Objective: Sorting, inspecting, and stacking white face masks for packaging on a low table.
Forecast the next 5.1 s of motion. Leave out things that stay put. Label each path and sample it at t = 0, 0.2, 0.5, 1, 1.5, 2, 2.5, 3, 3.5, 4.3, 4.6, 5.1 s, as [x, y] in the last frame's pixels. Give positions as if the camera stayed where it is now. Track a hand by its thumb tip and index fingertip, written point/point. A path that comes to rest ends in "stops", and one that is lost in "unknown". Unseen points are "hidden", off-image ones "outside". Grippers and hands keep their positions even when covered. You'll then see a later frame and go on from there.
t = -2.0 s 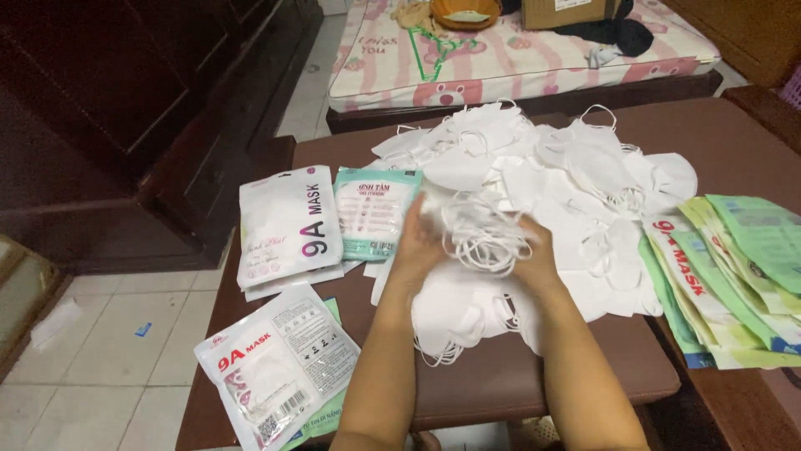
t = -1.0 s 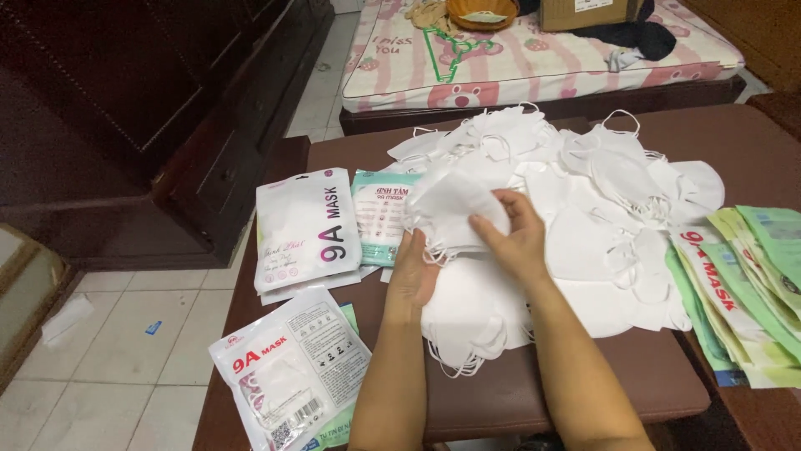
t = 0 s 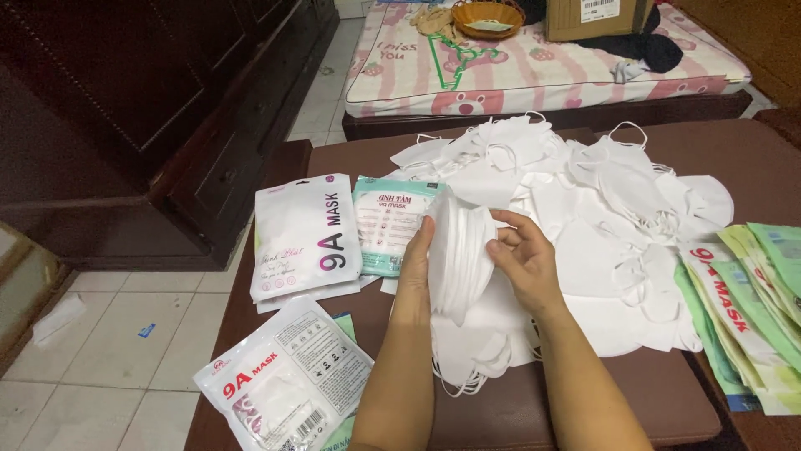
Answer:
right hand: [491, 243]/[494, 214] [492, 242]/[497, 215] [491, 243]/[487, 236] [489, 246]/[488, 230] [488, 252]/[493, 215] [484, 255]/[483, 237] [481, 253]/[483, 232] [483, 252]/[478, 235] [476, 262]/[473, 228] [475, 260]/[490, 214] [483, 247]/[480, 227] [484, 245]/[484, 216]

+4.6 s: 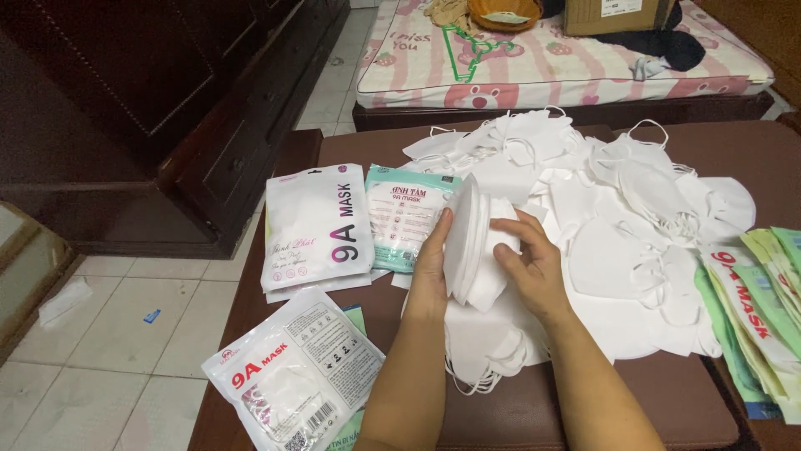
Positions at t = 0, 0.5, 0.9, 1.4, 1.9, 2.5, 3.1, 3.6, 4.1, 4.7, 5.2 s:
stack of white face masks: [478, 243] [479, 243] [480, 243] [483, 244] [486, 245] [485, 247] [486, 248] [500, 247] [524, 241] [506, 261] [492, 248]
green Bao An mask pouch: [789, 248] [789, 248] [789, 248] [789, 248] [789, 248] [789, 248] [789, 248] [789, 248] [789, 248] [789, 248] outside
left hand: [444, 213]/[452, 219] [447, 214]/[453, 217] [449, 214]/[455, 217] [453, 212]/[457, 215] [460, 212]/[460, 213] [459, 212]/[458, 214] [459, 213]/[460, 215] [470, 215]/[463, 212] [452, 218]/[453, 195] [509, 258]/[475, 238] [488, 246]/[472, 225]
right hand: [498, 244]/[494, 224] [498, 242]/[500, 212] [495, 244]/[507, 205] [497, 238]/[494, 221] [522, 227]/[505, 221] [518, 226]/[502, 223] [506, 229]/[502, 212] [514, 244]/[544, 191] [559, 239]/[570, 213] [589, 207]/[595, 198] [795, 321]/outside

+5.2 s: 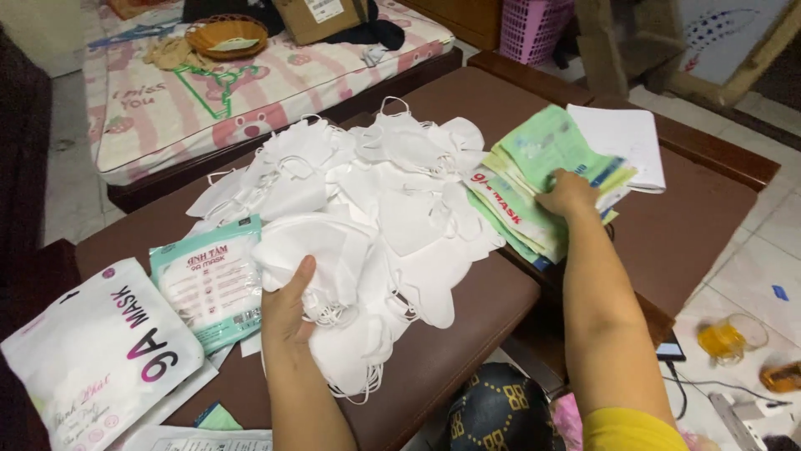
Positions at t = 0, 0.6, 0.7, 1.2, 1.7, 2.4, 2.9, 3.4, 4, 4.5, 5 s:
stack of white face masks: [319, 259] [309, 257] [310, 258] [356, 262] [458, 225] [454, 270] [448, 265] [440, 278] hidden hidden hidden
green Bao An mask pouch: [557, 150] [492, 138] [450, 181] [400, 233] [357, 248] [369, 246] [389, 224] [405, 242] [432, 349] [401, 333] [404, 354]
yellow-green mask pouch: hidden hidden [498, 216] [421, 270] stops
left hand: [312, 261]/[292, 248] [306, 264]/[292, 249] [302, 268]/[296, 252] [350, 267]/[329, 245] [413, 284]/[395, 263] [401, 273]/[398, 267] [419, 266]/[418, 259] [451, 300]/[455, 287] [426, 332]/[388, 279] [370, 312]/[353, 313] [337, 313]/[329, 314]
right hand: [537, 196]/[553, 178] [492, 199]/[494, 192] [441, 238]/[447, 230] [404, 264]/[400, 238] [478, 238]/[479, 216] [477, 270]/[477, 249] [465, 265]/[467, 247] [444, 258]/[448, 238] [440, 261]/[443, 248] [467, 239]/[474, 229] [421, 294]/[424, 272]

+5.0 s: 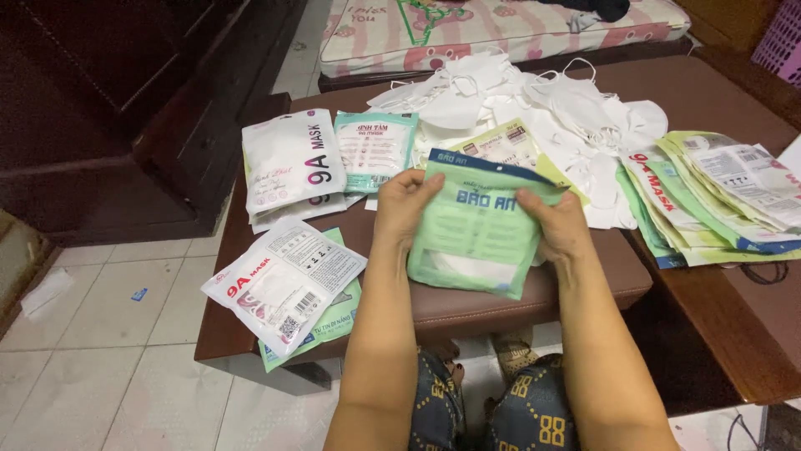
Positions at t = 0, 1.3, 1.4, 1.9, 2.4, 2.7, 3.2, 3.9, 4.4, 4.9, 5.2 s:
green Bao An mask pouch: [478, 225] [438, 151] [424, 139] [378, 148] stops
yellow-green mask pouch: [519, 153] [519, 153] [519, 153] [503, 175] [511, 181] [511, 188] [545, 173] [646, 161] stops
white face mask: hidden hidden hidden hidden hidden hidden [475, 230] [475, 230] [475, 230] [480, 199] [464, 188]
left hand: [441, 178]/[435, 179] [375, 156]/[334, 147] [366, 163]/[328, 155] [362, 170]/[340, 157] [418, 190]/[413, 183] [420, 208]/[397, 194] [453, 218]/[426, 191] [455, 215]/[432, 201] [446, 222]/[439, 216] [451, 190]/[421, 185] [433, 184]/[430, 178]
right hand: [513, 196]/[523, 184] [459, 178]/[475, 162] [440, 157]/[469, 144] [474, 160]/[478, 147] [501, 218]/[506, 192] [538, 203]/[575, 173] [615, 179]/[616, 176] [615, 182]/[617, 176] [499, 216]/[516, 190] [516, 194]/[523, 192] [502, 192]/[504, 189]

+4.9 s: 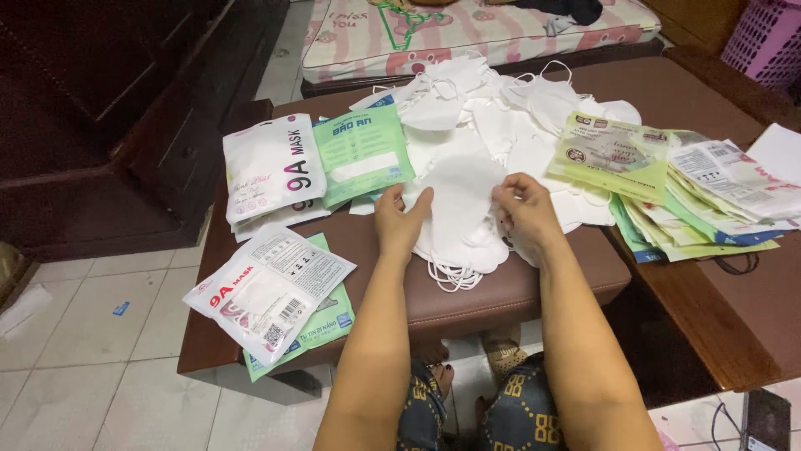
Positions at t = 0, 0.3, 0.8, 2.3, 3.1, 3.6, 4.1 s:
white face mask: [458, 198] [442, 188] [405, 184] [401, 193] [409, 186] [403, 193] [417, 196]
white face mask: hidden hidden hidden [460, 247] [468, 200] [528, 157] [459, 199]
left hand: [431, 191]/[402, 187] [414, 185]/[411, 180] [380, 193]/[386, 168] [393, 199]/[353, 158] [425, 186]/[419, 188] [386, 192]/[366, 185] [432, 184]/[431, 189]
right hand: [493, 192]/[500, 191] [480, 191]/[483, 188] [457, 223]/[468, 199] [453, 222]/[457, 200] [514, 172]/[516, 170] [575, 162]/[579, 158] [497, 174]/[501, 175]

